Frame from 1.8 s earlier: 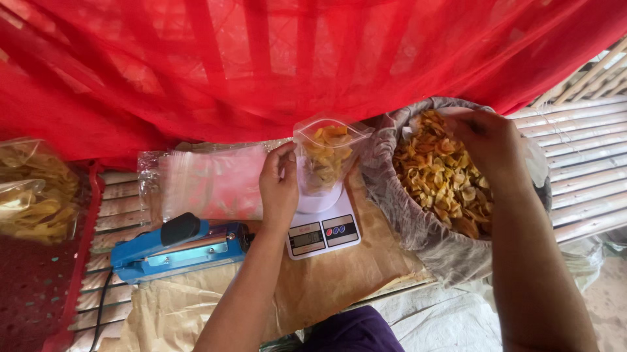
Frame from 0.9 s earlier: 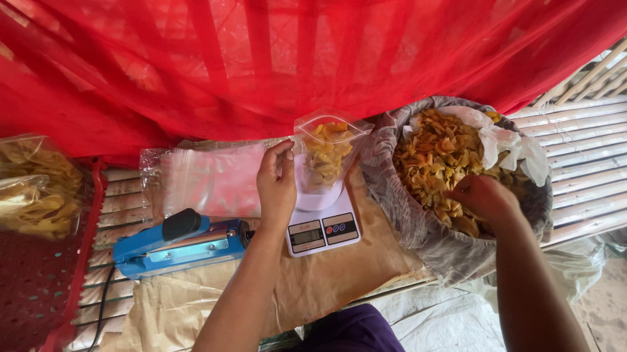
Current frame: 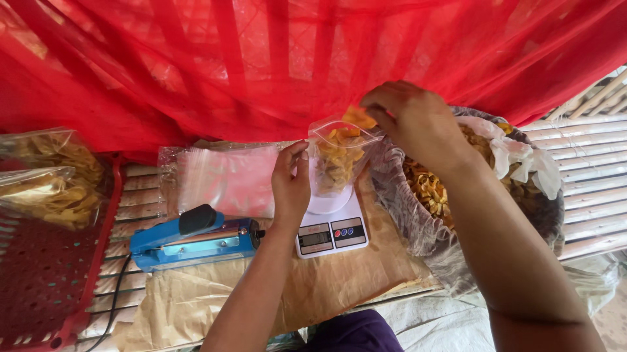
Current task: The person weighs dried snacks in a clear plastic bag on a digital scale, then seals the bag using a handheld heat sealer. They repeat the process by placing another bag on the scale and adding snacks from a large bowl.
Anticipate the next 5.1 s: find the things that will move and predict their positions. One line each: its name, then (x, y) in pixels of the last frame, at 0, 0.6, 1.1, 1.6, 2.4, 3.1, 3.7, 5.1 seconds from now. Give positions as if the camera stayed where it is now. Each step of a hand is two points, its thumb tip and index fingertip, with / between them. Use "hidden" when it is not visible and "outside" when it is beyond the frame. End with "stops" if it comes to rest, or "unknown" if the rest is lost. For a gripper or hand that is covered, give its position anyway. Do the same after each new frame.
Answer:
yellow dried chip: hidden hidden hidden hidden hidden (447, 208) (345, 131) hidden
right hand: (369, 111)/(367, 102) (495, 200)/(520, 201) (461, 204)/(496, 195) (456, 197)/(475, 181) (457, 196)/(463, 190) (452, 206)/(463, 205) (372, 126)/(377, 115) (364, 152)/(369, 117)

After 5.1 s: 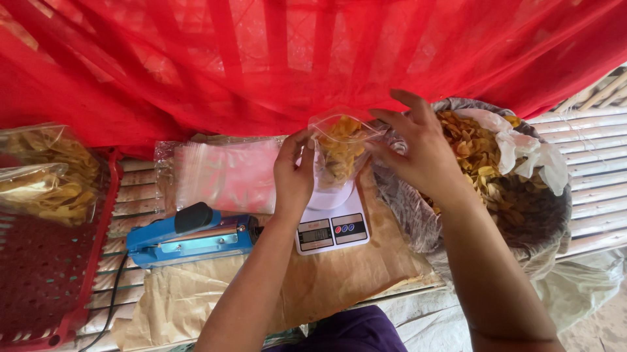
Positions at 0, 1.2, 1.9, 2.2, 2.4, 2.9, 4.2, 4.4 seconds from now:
clear zip bag of dried chips: (339, 154) (329, 138) (328, 132) (327, 112) (326, 133) (323, 146) (337, 173) (341, 167)
left hand: (311, 143)/(312, 131) (291, 172)/(310, 173) (300, 177)/(304, 177) (281, 182)/(306, 170) (281, 174)/(305, 167) (282, 165)/(286, 154) (351, 171)/(333, 118) (349, 170)/(330, 120)
right hand: (369, 146)/(374, 110) (366, 125)/(362, 115) (362, 102)/(359, 89) (365, 94)/(363, 81) (354, 113)/(349, 102) (347, 133)/(348, 127) (354, 168)/(341, 156) (362, 157)/(346, 141)

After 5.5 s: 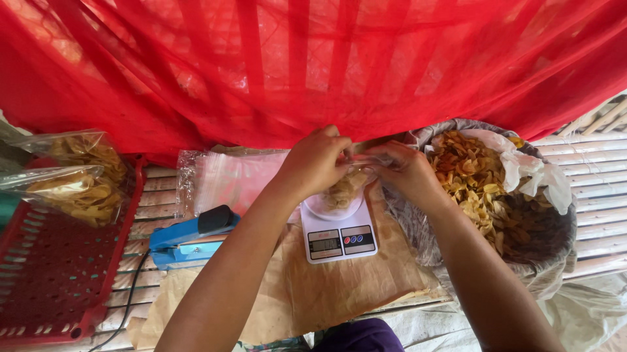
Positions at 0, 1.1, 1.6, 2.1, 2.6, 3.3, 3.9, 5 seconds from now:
clear zip bag of dried chips: (345, 186) (343, 190) (345, 192) (346, 188) (342, 185) (339, 185) (333, 184) (329, 193)
left hand: (349, 168)/(347, 155) (355, 165)/(352, 163) (356, 163)/(350, 162) (353, 155)/(351, 155) (342, 169)/(342, 153) (337, 167)/(339, 150) (323, 179)/(320, 161) (321, 184)/(331, 170)
right hand: (368, 167)/(365, 153) (374, 164)/(369, 157) (367, 162)/(362, 155) (363, 161)/(360, 153) (365, 160)/(363, 153) (359, 162)/(355, 155) (356, 159)/(349, 152) (348, 169)/(343, 161)

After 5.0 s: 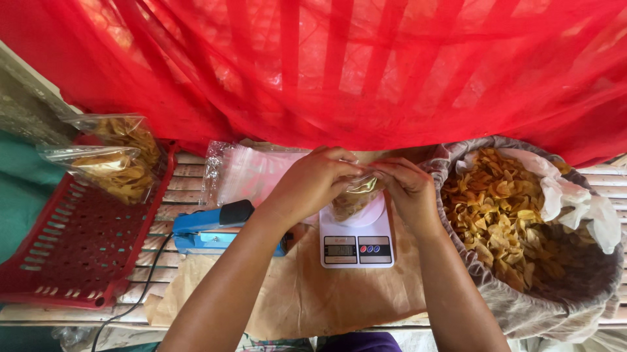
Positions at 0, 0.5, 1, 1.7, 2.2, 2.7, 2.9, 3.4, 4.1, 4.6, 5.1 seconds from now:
left hand: (348, 186)/(360, 173) (358, 181)/(363, 172) (355, 176)/(352, 171) (355, 176)/(354, 171) (356, 168)/(355, 169) (347, 174)/(349, 165) (344, 172)/(346, 168) (346, 174)/(348, 171) (340, 165)/(334, 165) (340, 155)/(339, 163) (351, 160)/(358, 151)
right hand: (377, 174)/(373, 165) (378, 176)/(374, 165) (373, 175)/(372, 167) (378, 174)/(377, 169) (368, 176)/(366, 167) (371, 177)/(369, 172) (374, 177)/(372, 171) (365, 175)/(364, 169) (388, 168)/(385, 164) (385, 161)/(382, 158) (391, 143)/(380, 144)

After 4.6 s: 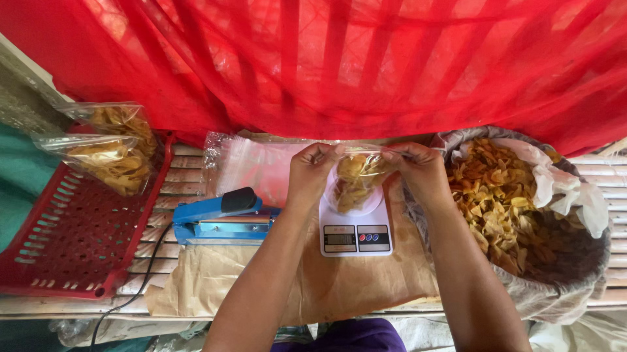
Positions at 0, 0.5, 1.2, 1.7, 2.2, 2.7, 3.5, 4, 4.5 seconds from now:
clear zip bag of dried chips: (359, 179) (358, 179) (353, 154) (356, 161) (361, 169) (364, 192) (365, 208) (376, 208) (344, 231)
left hand: (340, 146)/(339, 154) (352, 151)/(358, 142) (382, 179)/(334, 131) (342, 163)/(345, 142) (331, 166)/(345, 153) (355, 170)/(355, 158) (334, 147)/(345, 144) (369, 198)/(368, 175) (320, 187)/(336, 183)
right hand: (385, 152)/(382, 150) (391, 134)/(381, 135) (357, 154)/(352, 129) (373, 174)/(372, 155) (391, 168)/(384, 155) (391, 163)/(386, 154) (407, 161)/(403, 158) (419, 157)/(409, 155) (363, 181)/(352, 182)

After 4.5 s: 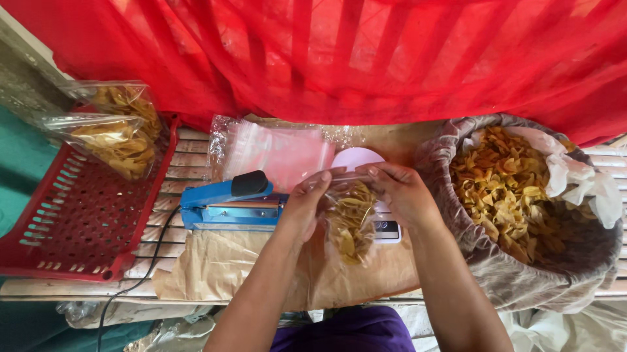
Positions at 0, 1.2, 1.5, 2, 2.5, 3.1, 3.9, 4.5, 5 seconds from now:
clear zip bag of dried chips: (351, 219) (255, 269) (244, 264) (246, 264) (246, 264) (245, 265) (246, 265) (246, 265) (255, 271)
left hand: (327, 174)/(342, 170) (239, 258)/(246, 244) (228, 249)/(243, 239) (231, 248)/(244, 243) (230, 248)/(244, 242) (229, 249)/(242, 242) (231, 252)/(242, 242) (233, 251)/(245, 242) (239, 256)/(252, 247)
right hand: (371, 169)/(360, 169) (271, 196)/(259, 175) (261, 203)/(235, 189) (268, 208)/(249, 191) (273, 208)/(250, 192) (271, 210)/(251, 193) (272, 210)/(252, 193) (275, 210)/(255, 195) (269, 203)/(249, 191)

